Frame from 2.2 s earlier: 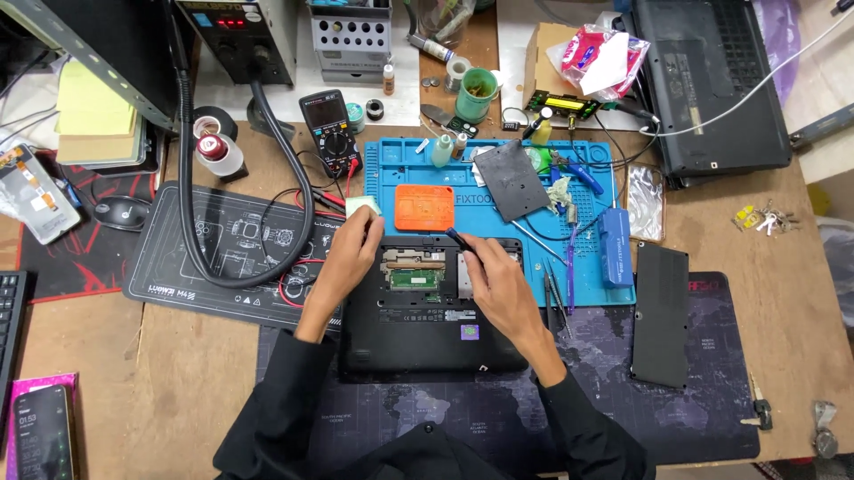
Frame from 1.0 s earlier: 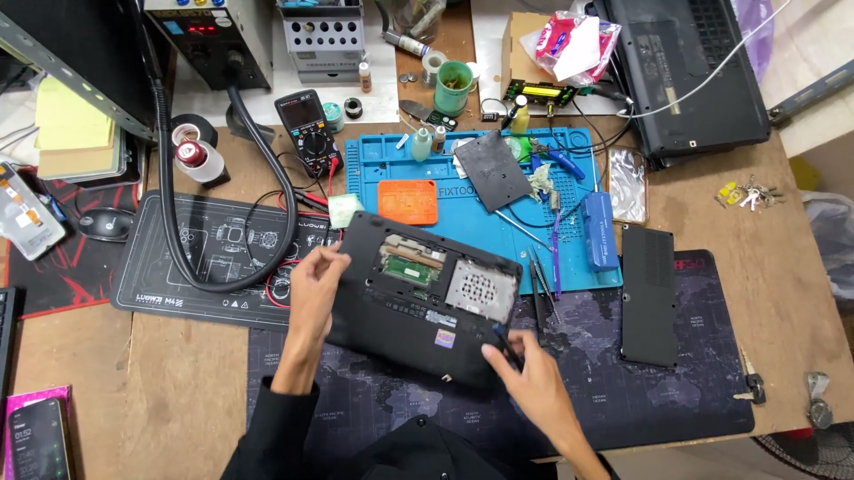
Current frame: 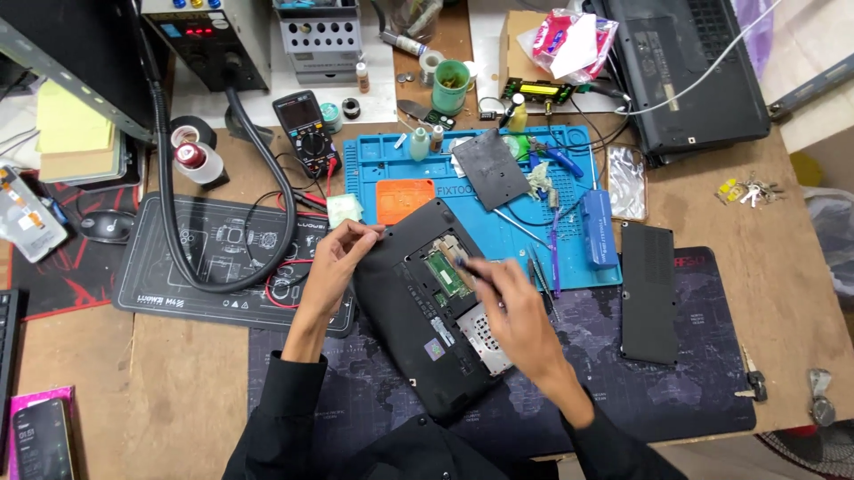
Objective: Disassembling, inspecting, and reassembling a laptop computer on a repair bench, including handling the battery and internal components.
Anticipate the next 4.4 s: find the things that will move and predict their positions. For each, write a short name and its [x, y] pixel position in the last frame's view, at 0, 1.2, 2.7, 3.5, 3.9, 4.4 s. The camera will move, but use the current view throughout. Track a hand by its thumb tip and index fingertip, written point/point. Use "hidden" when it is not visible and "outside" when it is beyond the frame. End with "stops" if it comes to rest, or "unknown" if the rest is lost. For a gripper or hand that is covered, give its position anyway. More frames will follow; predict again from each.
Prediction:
screwdriver with black and blue handle: [478, 276] [447, 236] [452, 204] [399, 207] [385, 210] [383, 202]
left hand: [376, 234]/[378, 234] [373, 265]/[376, 262] [384, 236]/[388, 238] [378, 234]/[380, 206] [377, 237]/[383, 208] [387, 239]/[390, 214]
right hand: [479, 284]/[466, 266] [460, 232]/[470, 218] [465, 200]/[472, 185] [413, 200]/[421, 175] [396, 205]/[398, 184] [396, 197]/[393, 179]

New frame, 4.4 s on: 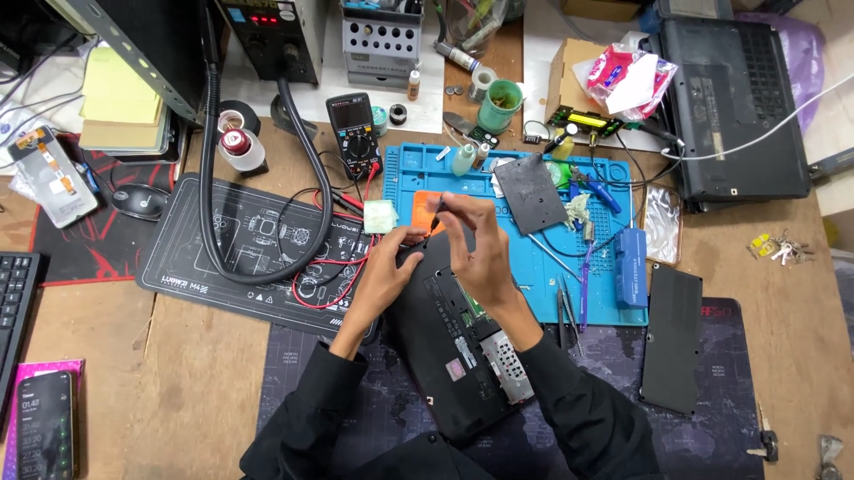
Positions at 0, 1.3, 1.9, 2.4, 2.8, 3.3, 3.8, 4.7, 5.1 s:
screwdriver with black and blue handle: [435, 220] [511, 228] [525, 228] [550, 240] [556, 257] [542, 258] [494, 290] [517, 306] [517, 307]
left hand: [422, 253]/[429, 228] [413, 193]/[417, 192] [416, 179]/[415, 180] [455, 244]/[454, 239] [471, 266]/[464, 256] [456, 265]/[450, 259] [423, 273]/[418, 264] [388, 328]/[392, 339] [384, 326]/[378, 332]
right hand: [448, 216]/[449, 198] [525, 220]/[571, 199] [540, 221]/[583, 202] [567, 237]/[586, 225] [575, 256]/[593, 247] [563, 257]/[580, 248] [507, 303]/[516, 296] [505, 322]/[518, 333] [496, 318]/[519, 322]

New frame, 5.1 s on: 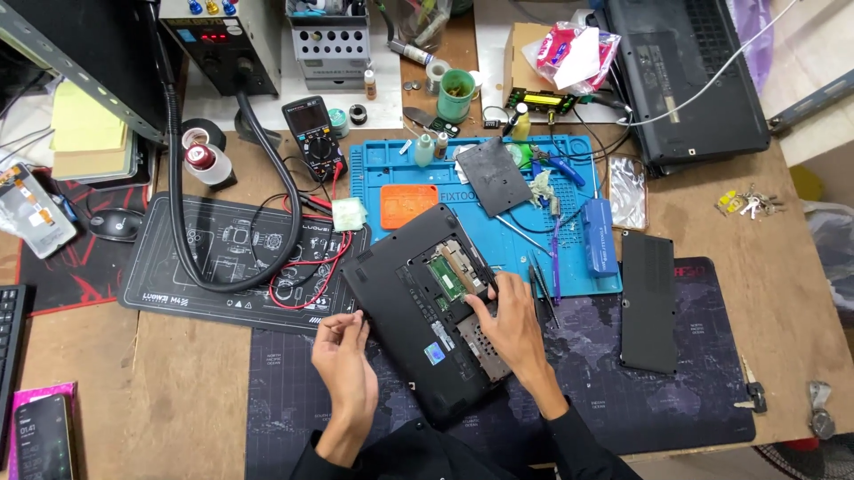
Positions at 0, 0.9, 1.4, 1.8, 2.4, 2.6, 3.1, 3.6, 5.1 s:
screwdriver with black and blue handle: [488, 285] [473, 354] [474, 355] [485, 286] [531, 264] [521, 263] [518, 239] [464, 217] [448, 218]
left hand: [357, 316]/[351, 322] [423, 224]/[421, 219] [442, 233]/[448, 232] [425, 236]/[418, 234] [427, 255]/[420, 246] [429, 257]/[421, 250] [431, 248]/[424, 233] [449, 258]/[435, 238] [447, 258]/[435, 240]
right hand: [469, 298]/[492, 300] [433, 387]/[443, 356] [457, 378]/[469, 369] [495, 318]/[485, 299] [558, 265]/[573, 260] [542, 265]/[555, 258] [533, 240]/[577, 221] [471, 220]/[481, 203] [453, 216]/[469, 204]

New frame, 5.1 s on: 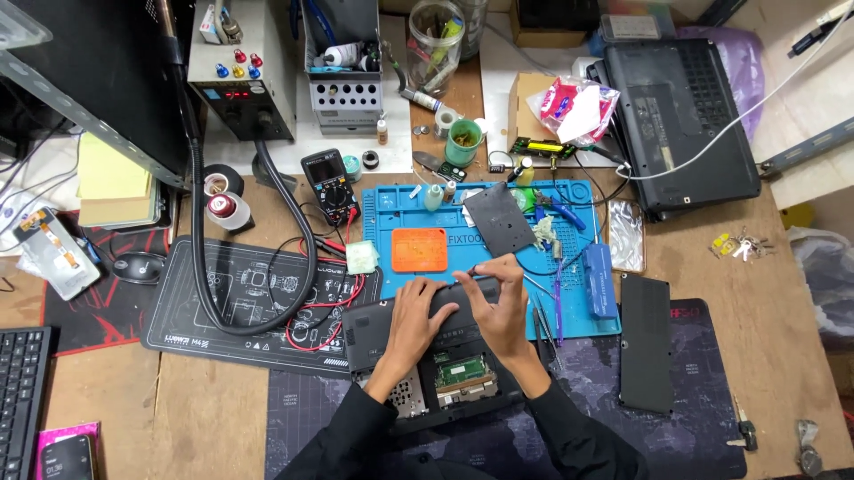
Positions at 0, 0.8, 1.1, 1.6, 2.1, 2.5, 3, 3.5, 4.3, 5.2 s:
screwdriver with black and blue handle: [460, 279] [462, 279] [462, 277] [463, 277] [468, 270] [431, 273] [430, 271] [428, 276] [488, 299] [532, 372]
left hand: [457, 305]/[445, 287] [456, 301]/[444, 286] [453, 298]/[446, 287] [450, 298]/[446, 287] [433, 295]/[444, 279] [382, 240]/[386, 235] [393, 220]/[390, 220] [386, 232]/[385, 231] [377, 306]/[383, 305] [447, 288]/[455, 293]
right hand: [466, 276]/[481, 268] [474, 273]/[482, 265] [469, 270]/[482, 261] [472, 275]/[480, 265] [476, 270]/[492, 248] [433, 277]/[441, 260] [432, 275]/[439, 259] [431, 281]/[434, 267] [487, 301]/[481, 290] [506, 391]/[528, 360]

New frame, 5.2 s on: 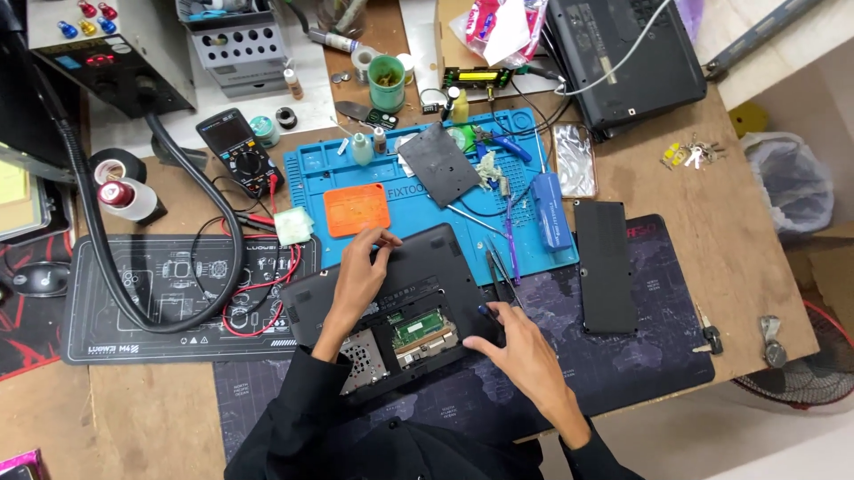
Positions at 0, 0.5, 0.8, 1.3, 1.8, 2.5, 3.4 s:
black laptop with open bottom panel: [392, 320] [392, 321] [396, 319] [395, 315] [387, 320] [386, 291] [381, 288]
screwdriver with black and blue handle: [492, 316] [482, 323] [484, 321] [482, 321] [486, 320] [465, 279] [457, 250]
left hand: [390, 244]/[400, 248] [370, 225]/[379, 224] [319, 184]/[330, 179] [400, 250]/[392, 243] [416, 254]/[386, 259] [319, 258]/[318, 278] [326, 239]/[304, 273]
right hand: [467, 340]/[488, 305] [465, 361]/[488, 302] [466, 360]/[490, 301] [465, 357]/[490, 301] [464, 356]/[487, 301] [449, 288]/[456, 278] [451, 256]/[448, 243]

